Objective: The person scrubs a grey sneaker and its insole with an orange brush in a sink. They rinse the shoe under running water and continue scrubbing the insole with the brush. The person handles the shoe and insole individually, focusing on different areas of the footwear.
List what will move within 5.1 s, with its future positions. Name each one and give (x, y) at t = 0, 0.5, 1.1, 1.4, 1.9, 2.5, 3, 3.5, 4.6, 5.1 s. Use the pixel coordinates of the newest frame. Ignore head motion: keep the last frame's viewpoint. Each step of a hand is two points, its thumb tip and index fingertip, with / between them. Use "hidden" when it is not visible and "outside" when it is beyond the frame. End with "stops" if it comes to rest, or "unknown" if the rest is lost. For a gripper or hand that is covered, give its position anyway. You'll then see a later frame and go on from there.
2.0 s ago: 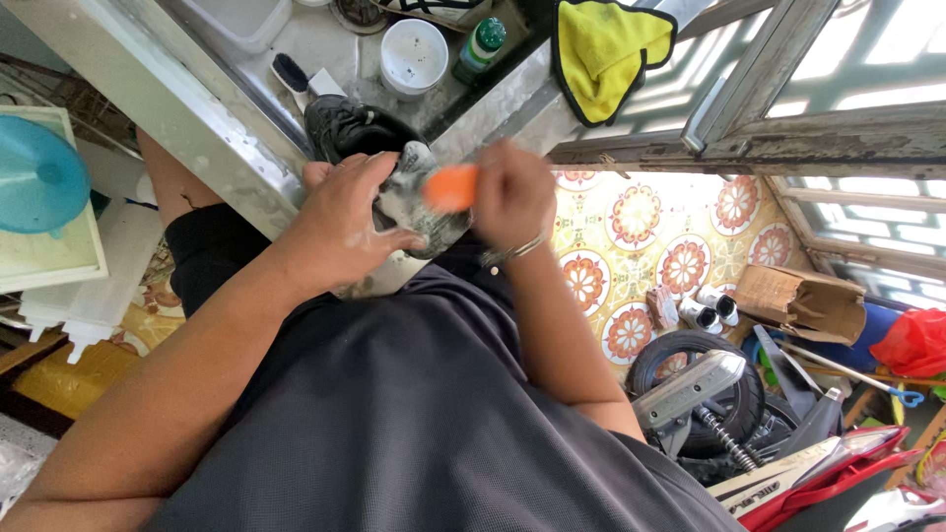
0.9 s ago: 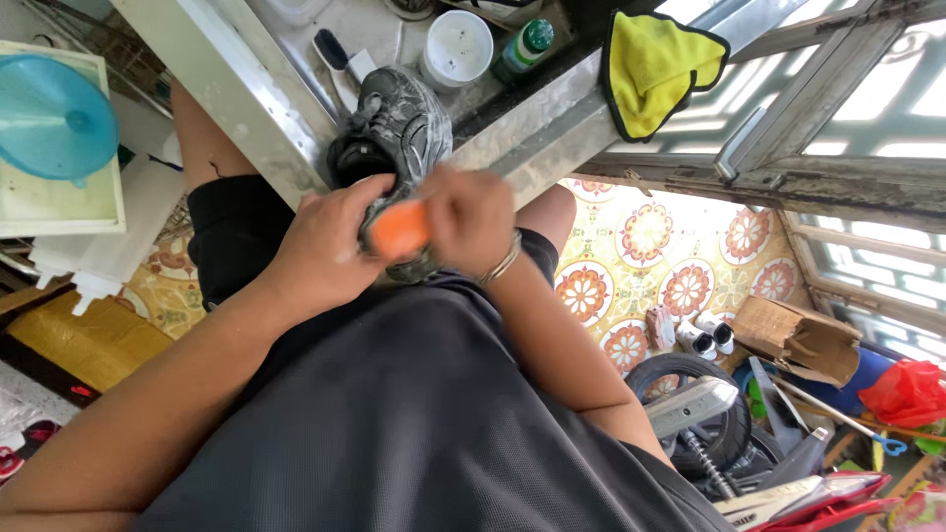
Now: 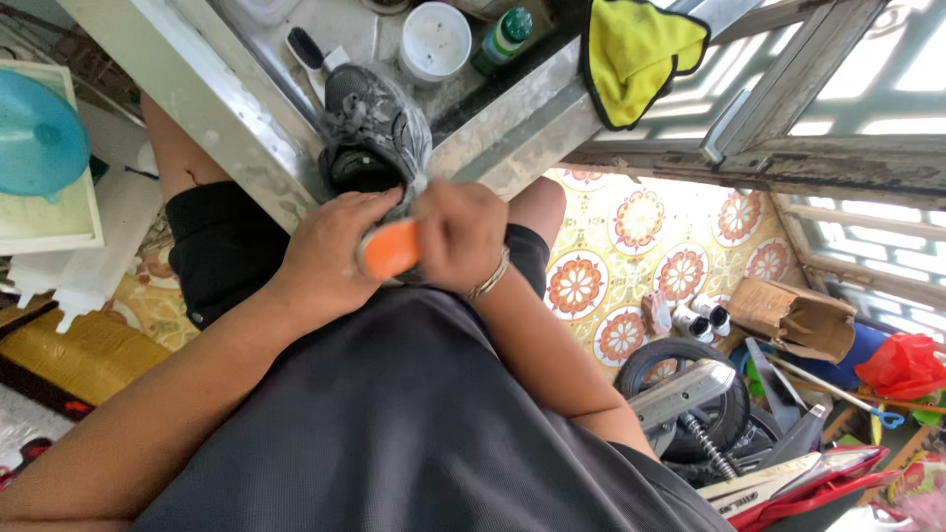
dark grey sneaker: (377, 145) (383, 155) (395, 144) (436, 119) (443, 106) (431, 98) (424, 87) (428, 91) (320, 108) (308, 153)
orange scrub brush: (399, 248) (467, 190) (490, 189) (531, 159) (513, 153) (503, 135) (437, 205) (505, 140) (472, 14) (430, 38)
left hand: (404, 258)/(402, 185) (433, 239)/(429, 197) (428, 218)/(409, 210) (479, 182)/(454, 181) (406, 139)/(416, 141) (394, 151)/(415, 132) (370, 138)/(395, 126) (385, 143)/(405, 124) (345, 252)/(327, 216) (318, 259)/(259, 235)
right hand: (432, 213)/(433, 219) (492, 151)/(488, 173) (524, 153)/(520, 176) (578, 137)/(568, 161) (558, 120)/(548, 148) (537, 99)/(521, 134) (476, 168)/(471, 183) (540, 99)/(523, 128) (474, 47)/(485, 6) (447, 50)/(453, 42)

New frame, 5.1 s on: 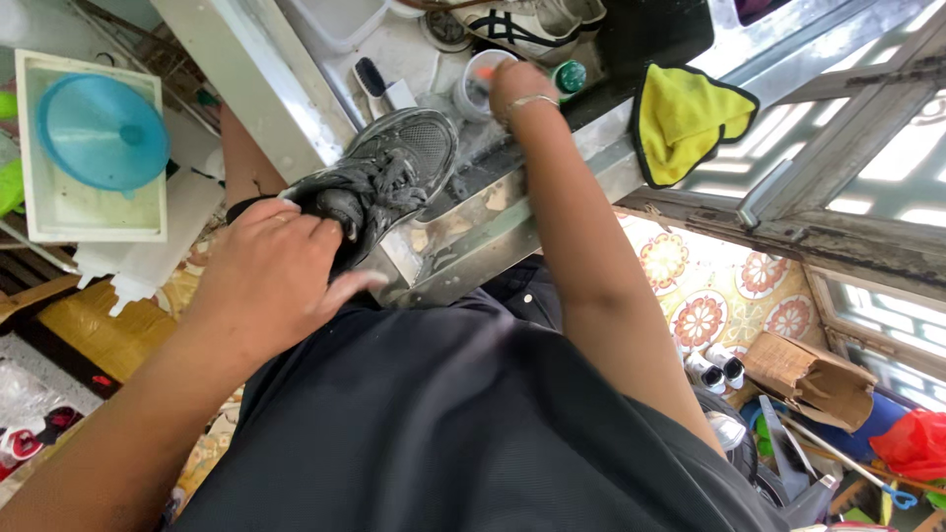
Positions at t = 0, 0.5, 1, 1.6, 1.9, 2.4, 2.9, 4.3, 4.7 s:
dark grey sneaker: (377, 180) (451, 191) (474, 209) (470, 204) (471, 201) (452, 177) outside outside outside
orange scrub brush: (488, 72) (500, 197) (467, 230) (448, 249) (452, 246) (581, 148) (541, 9) outside outside
left hand: (372, 282)/(320, 252) (428, 261)/(414, 219) (447, 267)/(447, 216) (436, 257)/(428, 228) (444, 259)/(449, 217) (423, 235)/(426, 174) (429, 3)/outside outside outside
right hand: (503, 86)/(509, 78) (485, 218)/(523, 152) (470, 242)/(490, 193) (465, 249)/(480, 203) (472, 252)/(481, 214) (562, 154)/(579, 129) outside outside outside

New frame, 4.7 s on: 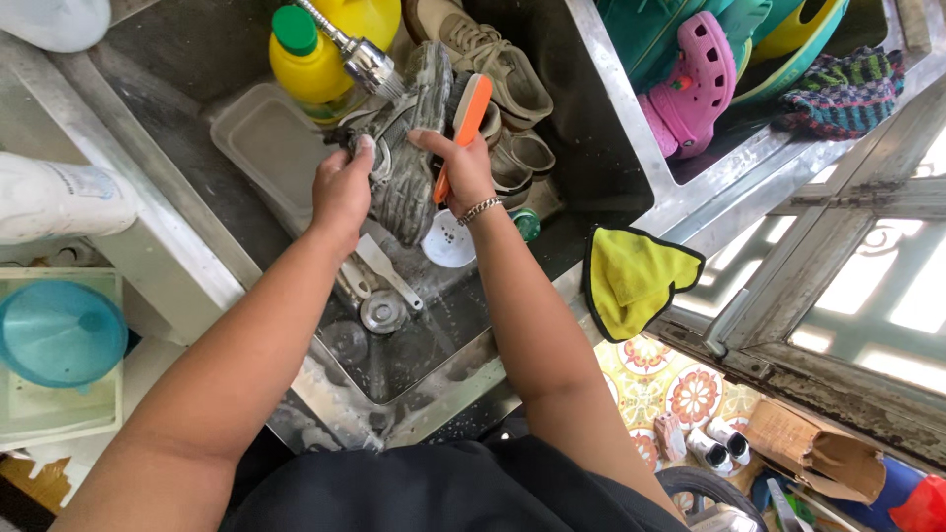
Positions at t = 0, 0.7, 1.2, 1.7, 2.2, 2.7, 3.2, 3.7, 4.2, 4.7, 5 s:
dark grey sneaker: (406, 140) (408, 124) (440, 96) (446, 100) (454, 108) (446, 112) (450, 118) (401, 163) (380, 158) (417, 111) (431, 94)
orange scrub brush: (464, 130) (467, 113) (508, 98) (510, 100) (529, 100) (512, 102) (509, 106) (475, 126) (465, 130) (507, 109) (514, 104)
left hand: (366, 139)/(380, 154) (372, 129)/(377, 122) (406, 85)/(411, 74) (403, 68)/(406, 71) (404, 89)/(418, 89) (413, 60)/(416, 77) (426, 73)/(418, 86) (409, 177)/(385, 188) (402, 227)/(373, 225) (389, 193)/(391, 176) (379, 155)/(388, 141)
right hand: (419, 138)/(423, 128) (430, 112)/(432, 120) (459, 93)/(467, 93) (466, 85)/(466, 80) (483, 91)/(492, 91) (463, 95)/(470, 96) (459, 105)/(474, 118) (427, 131)/(436, 143) (416, 138)/(423, 137) (454, 88)/(462, 89) (463, 80)/(484, 95)

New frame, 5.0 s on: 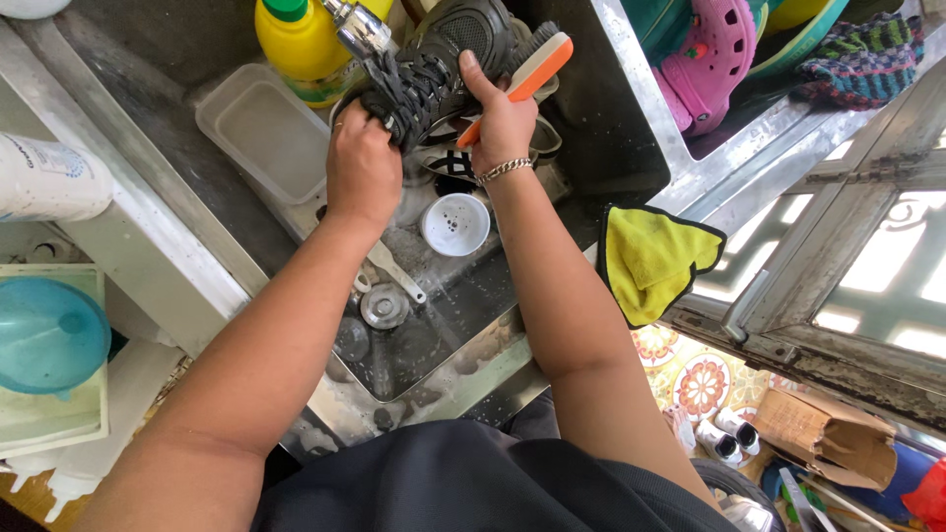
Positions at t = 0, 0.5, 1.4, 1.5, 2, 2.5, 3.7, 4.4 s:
dark grey sneaker: (436, 74) (485, 59) (457, 101) (450, 107) (445, 112) (483, 92) (486, 83) (468, 105)
orange scrub brush: (520, 83) (590, 108) (587, 98) (579, 98) (577, 103) (607, 101) (577, 116) (557, 82)
left hand: (383, 139)/(392, 124) (425, 154)/(422, 160) (345, 77)/(386, 62) (350, 73)/(386, 61) (358, 79)/(386, 65) (353, 70)/(388, 74) (425, 151)/(434, 122) (458, 138)/(458, 104)
right hand: (468, 58)/(489, 75) (539, 70)/(560, 66) (526, 116)/(515, 60) (513, 119)/(514, 56) (504, 121)/(517, 55) (574, 86)/(565, 58) (512, 71)/(536, 121) (471, 125)/(496, 61)

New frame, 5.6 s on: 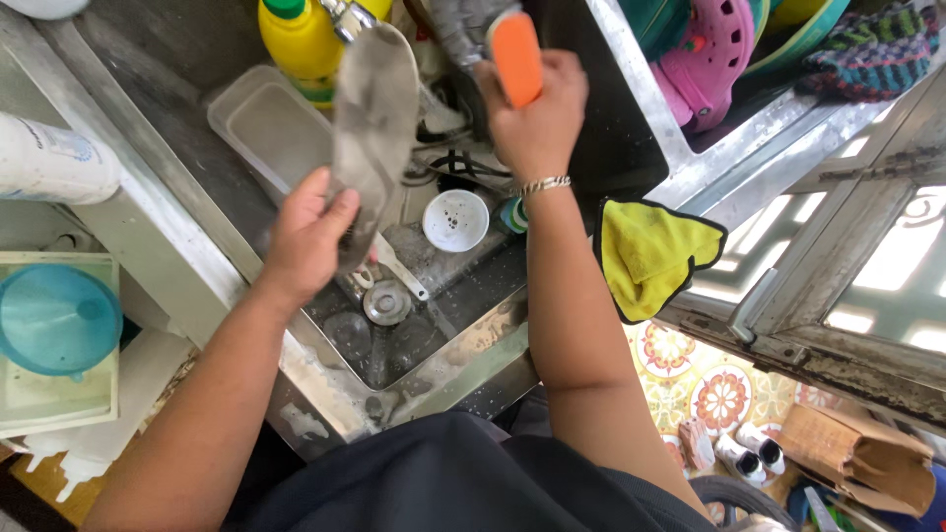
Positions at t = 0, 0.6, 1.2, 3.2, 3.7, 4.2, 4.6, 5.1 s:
dark grey sneaker: (470, 37) (473, 74) stops
orange scrub brush: (516, 62) (443, 73) (437, 83) (532, 63) (443, 129) (448, 201) (466, 227) (505, 283)
grey insole: (370, 136) (389, 111) (394, 140) (448, 98) (356, 193) (304, 346) (291, 417) (418, 399)
left hand: (355, 191)/(367, 178) (376, 145)/(389, 157) (372, 100)/(387, 128) (392, 49)/(378, 23) (366, 255)/(371, 227) (308, 396)/(303, 347) (286, 468)/(280, 417) (387, 441)/(380, 379)
right hand: (481, 68)/(508, 67) (407, 114)/(427, 103) (408, 129)/(422, 112) (474, 82)/(500, 87) (397, 150)/(414, 149) (462, 210)/(463, 203) (453, 223)/(454, 210) (508, 309)/(514, 257)

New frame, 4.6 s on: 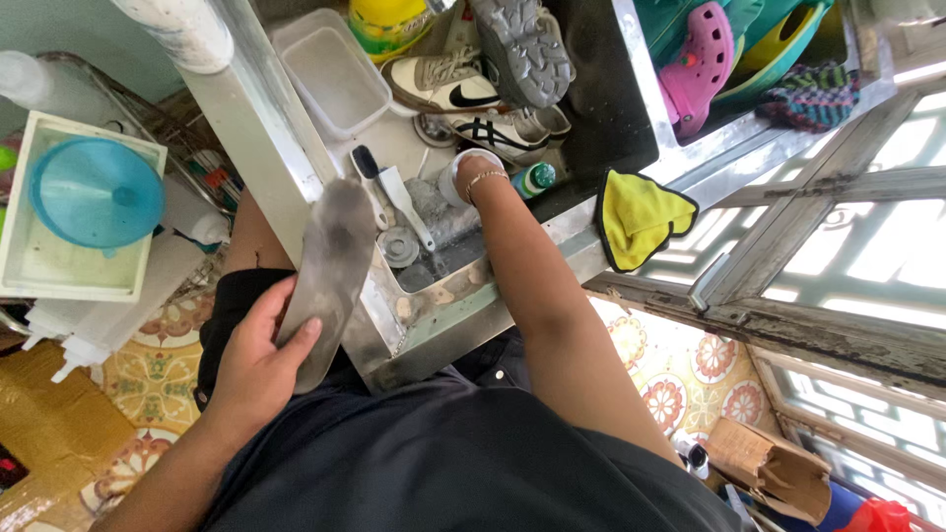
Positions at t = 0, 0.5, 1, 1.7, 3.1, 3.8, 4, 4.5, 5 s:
orange scrub brush: (490, 175) (534, 202) (488, 250) (463, 270) (459, 266) (523, 230) (477, 249) (459, 274) (515, 249)
grey insole: (328, 281) (442, 289) (458, 279) (467, 267) (463, 269) (473, 274) (467, 272) (476, 268) (476, 279)
left hand: (318, 322)/(316, 281) (407, 323)/(414, 263) (423, 317)/(462, 284) (424, 314)/(467, 286) (424, 313)/(460, 295) (426, 314)/(471, 293) (431, 314)/(468, 294) (431, 309)/(467, 294) (442, 314)/(457, 295)
right hand: (465, 188)/(466, 178) (530, 228)/(548, 178) (481, 269)/(498, 230) (468, 287)/(466, 253) (473, 282)/(463, 252) (523, 244)/(525, 213) (485, 266)/(478, 242) (469, 297)/(459, 263) (519, 264)/(513, 235)

